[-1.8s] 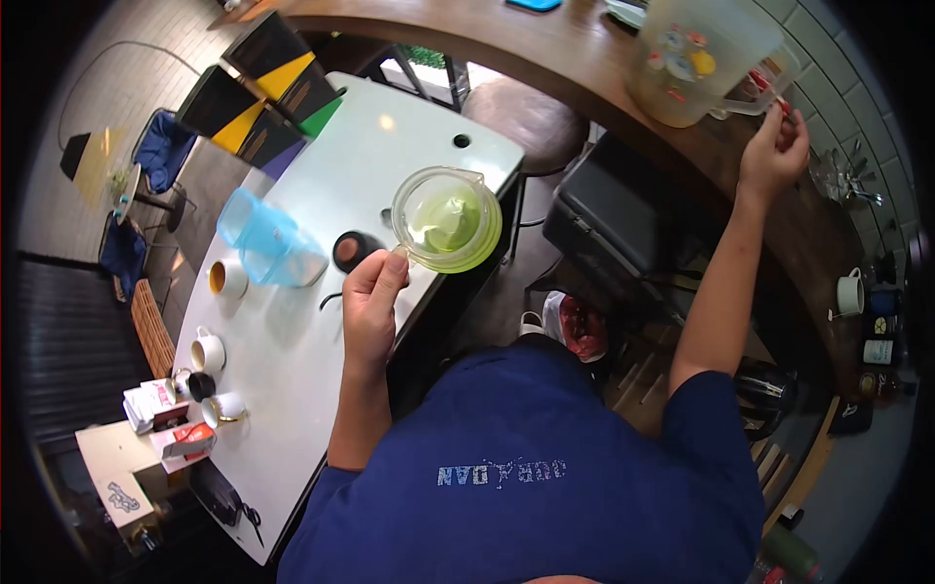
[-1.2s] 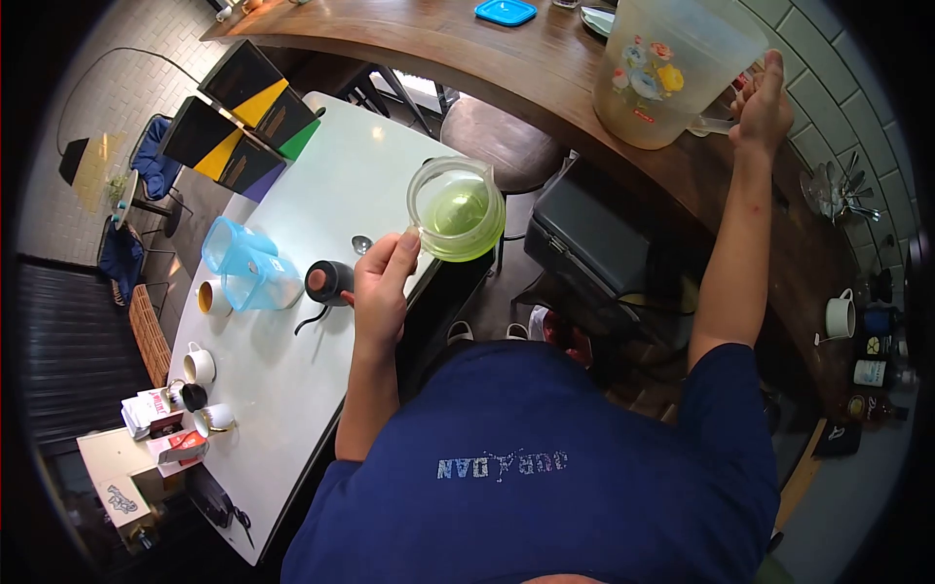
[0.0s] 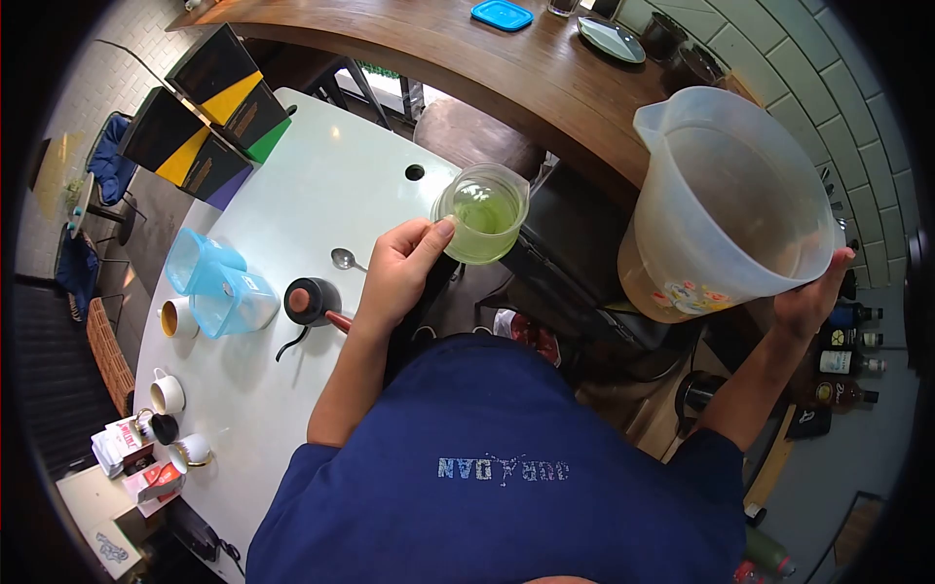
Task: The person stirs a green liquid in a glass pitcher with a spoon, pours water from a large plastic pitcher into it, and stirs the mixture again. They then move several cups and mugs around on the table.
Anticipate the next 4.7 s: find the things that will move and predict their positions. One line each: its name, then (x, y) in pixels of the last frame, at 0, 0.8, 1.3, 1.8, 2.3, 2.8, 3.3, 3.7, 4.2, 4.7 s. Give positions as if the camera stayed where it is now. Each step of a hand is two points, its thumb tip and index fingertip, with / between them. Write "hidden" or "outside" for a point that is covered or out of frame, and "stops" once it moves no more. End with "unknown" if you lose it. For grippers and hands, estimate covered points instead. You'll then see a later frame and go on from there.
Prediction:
small glass pitcher of green liquid: (482, 215) (490, 225) (499, 227) (499, 228) (506, 233) (507, 238) (508, 244) stops
large plastic pitcher with flower print: (726, 207) (664, 242) (653, 237) (653, 237) (651, 242) (649, 252) (645, 257) stops
left hand: (447, 219)/(445, 251) (460, 227)/(457, 260) (467, 234)/(468, 258) (471, 235)/(472, 258) (480, 236)/(466, 269) (483, 242)/(465, 273) (485, 248)/(467, 278) (489, 250)/(474, 278) (486, 249)/(475, 278) (479, 248)/(470, 276)
right hand: (844, 252)/(812, 215) (791, 249)/(766, 252) (774, 232)/(748, 241) (768, 229)/(750, 243) (759, 233)/(738, 229) (753, 239)/(735, 236) (748, 244)/(734, 247) stops

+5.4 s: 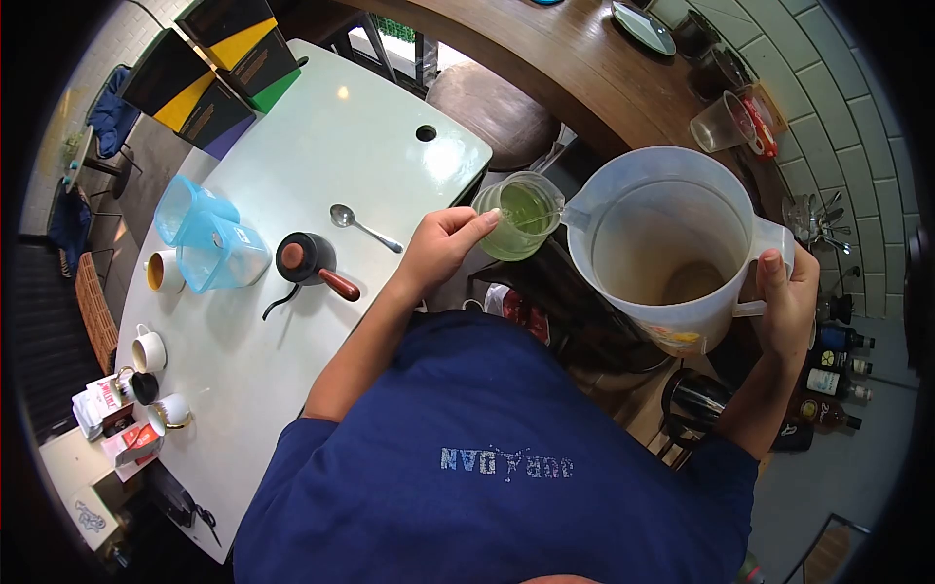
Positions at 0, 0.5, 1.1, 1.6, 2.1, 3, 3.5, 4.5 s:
small glass pitcher of green liquid: (519, 215) (523, 214) (522, 214) (521, 215) (521, 216) (523, 217) (521, 214) (537, 223)
left hand: (491, 216)/(482, 241) (495, 213)/(486, 240) (495, 213)/(489, 240) (494, 213)/(488, 239) (495, 212)/(491, 238) (494, 213)/(491, 241) (492, 211)/(494, 236) (510, 217)/(500, 247)

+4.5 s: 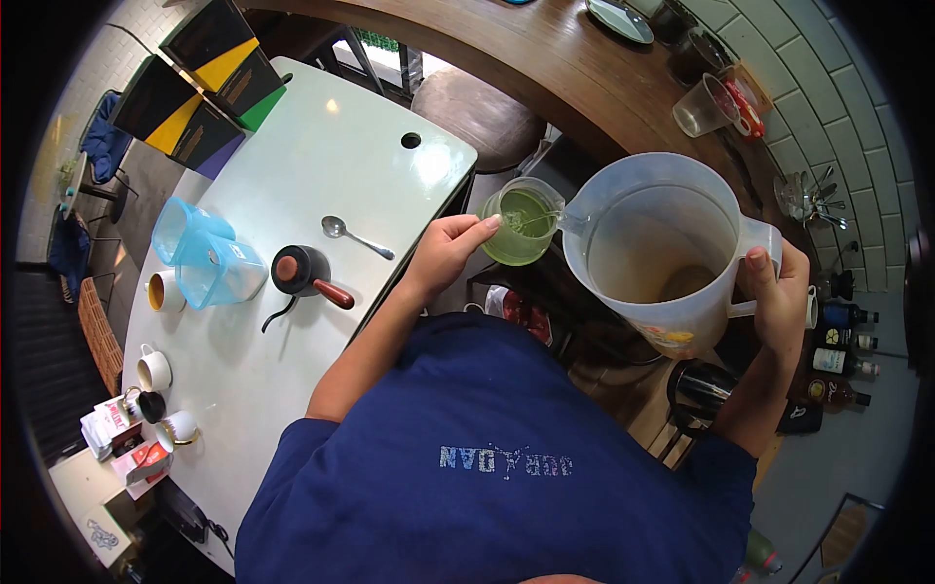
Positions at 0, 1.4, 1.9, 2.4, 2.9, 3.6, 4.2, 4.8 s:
small glass pitcher of green liquid: (522, 220) (568, 209) (547, 194) (554, 190) (495, 238) (283, 413) (236, 419) (240, 404)
large plastic pitcher with flower print: (656, 251) (787, 252) (783, 213) (780, 197) (772, 204) stops
long metal spoon: (356, 238) (356, 238) (356, 238) (356, 238) (356, 238) (356, 238) (367, 231) (321, 216)
left hand: (494, 216)/(486, 246) (528, 193)/(517, 225) (502, 186)/(500, 216) (511, 186)/(504, 216) (455, 258)/(456, 289) (269, 434)/(283, 452) (229, 447)/(245, 462) (232, 433)/(250, 447)
right hand: (750, 244)/(735, 247) (862, 345)/(831, 339) (855, 281)/(828, 284) (854, 261)/(828, 261) (701, 233)/(709, 224) (315, 377)/(302, 330) (383, 241)/(401, 235) (358, 193)/(360, 190)

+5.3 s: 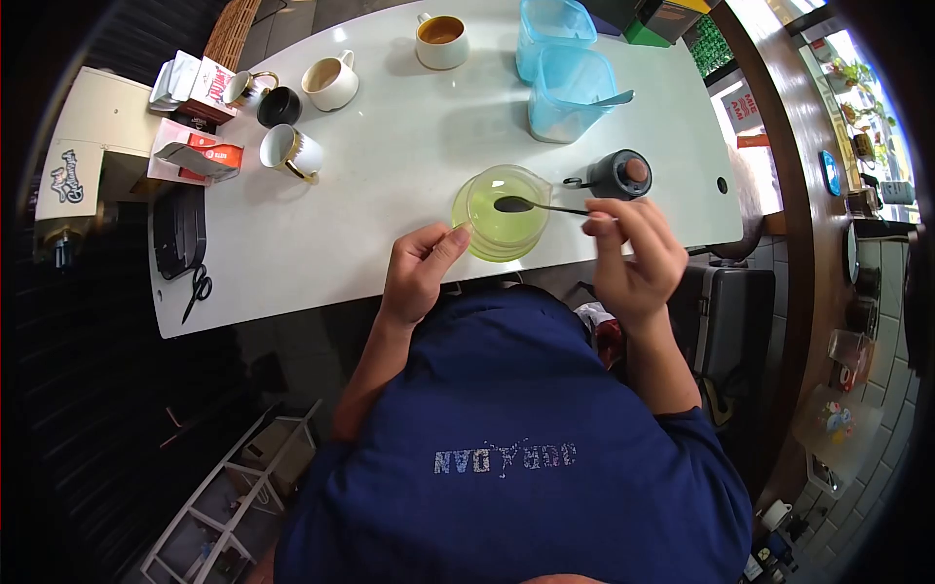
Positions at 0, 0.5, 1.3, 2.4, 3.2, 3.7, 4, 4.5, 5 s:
small glass pitcher of green liquid: (501, 215) (492, 218) (492, 213) (486, 208) (480, 210) (476, 209) (475, 210) (479, 206) (478, 185)
long metal spoon: (552, 207) (513, 198) (500, 191) (508, 214) (497, 190) (497, 202) (465, 215) (477, 186) (615, 184)
left hand: (461, 224)/(446, 262) (461, 231)/(457, 261) (461, 226)/(461, 254) (452, 221)/(451, 251) (446, 226)/(452, 251) (442, 226)/(446, 254) (441, 223)/(444, 252) (440, 220)/(439, 249) (438, 197)/(434, 227)
right hand: (602, 207)/(603, 199) (531, 201)/(533, 192) (516, 202)/(515, 188) (518, 211)/(519, 193) (506, 197)/(507, 183) (504, 200)/(507, 186) (485, 212)/(483, 195) (506, 201)/(505, 180) (677, 242)/(671, 217)

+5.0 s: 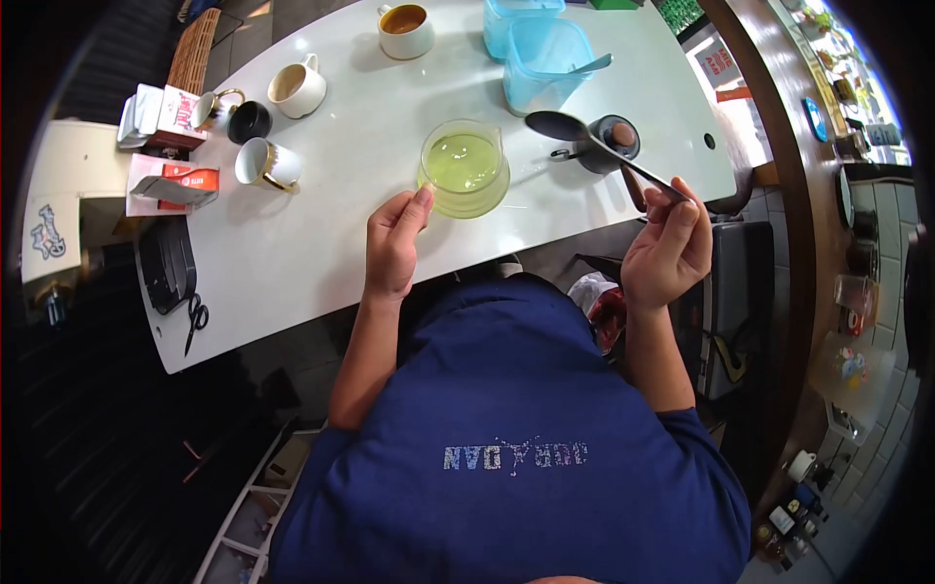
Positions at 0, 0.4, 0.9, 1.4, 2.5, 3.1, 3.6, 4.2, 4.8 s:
small glass pitcher of green liquid: (463, 169) (481, 171) (477, 173) (457, 181) (401, 183) (368, 173) (370, 187) stops
long metal spoon: (606, 150) (610, 220) (587, 192) (575, 180) (564, 173) stops
left hand: (423, 187)/(424, 219) (434, 188)/(429, 218) (431, 188)/(429, 216) (412, 200)/(416, 230) (359, 216)/(366, 251) (332, 213)/(343, 241) (334, 223)/(341, 254) (338, 214)/(343, 253) (327, 212)/(336, 247)
right hand: (678, 203)/(669, 178) (650, 248)/(637, 240) (616, 218)/(610, 211) (595, 206)/(603, 204) (561, 210)/(570, 208) (544, 207)/(551, 204) (537, 211)/(545, 207) (532, 219)/(536, 213) (530, 219)/(535, 213)

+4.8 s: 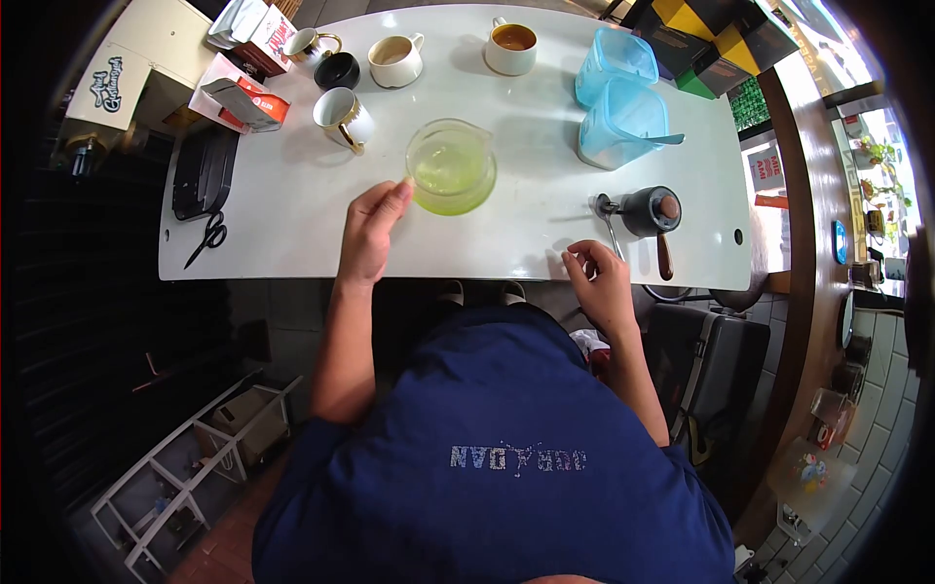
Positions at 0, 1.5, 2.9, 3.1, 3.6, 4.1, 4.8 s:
small glass pitcher of green liquid: (451, 166) (452, 159) (447, 143) (444, 151) (448, 160) (459, 163) (467, 166)
left hand: (404, 178)/(398, 213) (410, 169)/(405, 201) (410, 167)/(405, 199) (407, 167)/(402, 200) (417, 175)/(411, 203) (431, 178)/(427, 205) (442, 176)/(439, 205)

